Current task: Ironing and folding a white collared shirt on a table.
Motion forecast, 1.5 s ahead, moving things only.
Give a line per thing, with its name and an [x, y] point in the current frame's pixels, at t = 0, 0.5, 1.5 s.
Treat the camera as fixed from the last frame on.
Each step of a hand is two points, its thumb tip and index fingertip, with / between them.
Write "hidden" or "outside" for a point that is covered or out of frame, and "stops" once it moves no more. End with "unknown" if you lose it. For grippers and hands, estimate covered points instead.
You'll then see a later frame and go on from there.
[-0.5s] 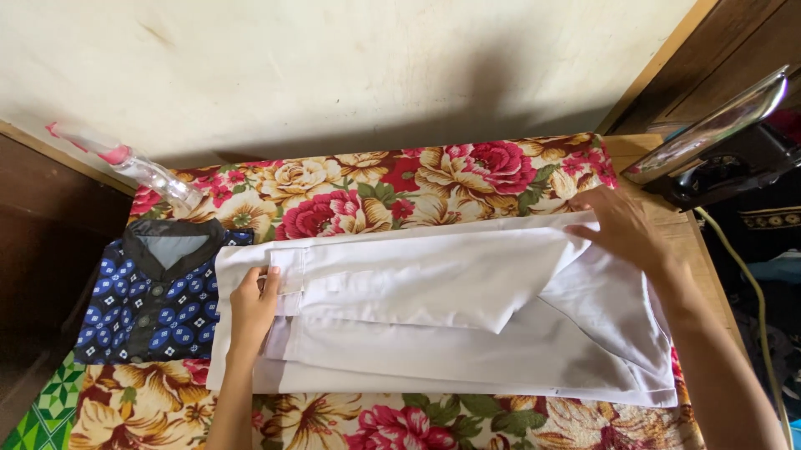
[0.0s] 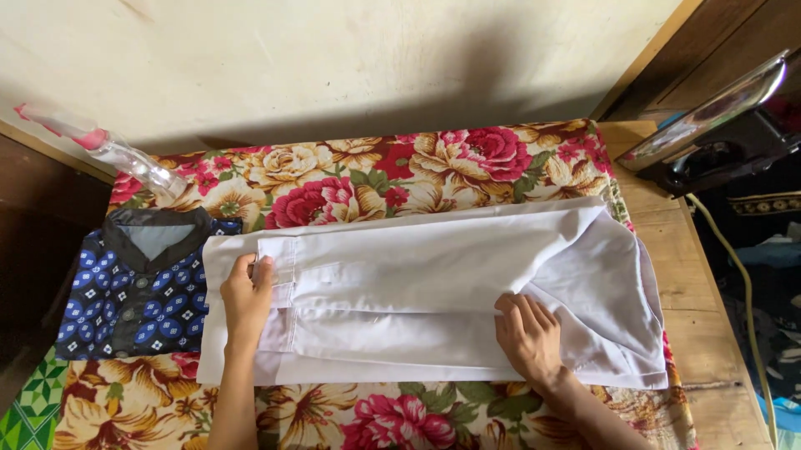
left hand: [269, 260]/[264, 262] [266, 249]/[259, 258] [452, 323]/[463, 312]
right hand: [494, 315]/[500, 307] [585, 239]/[575, 226] [551, 273]/[542, 255]

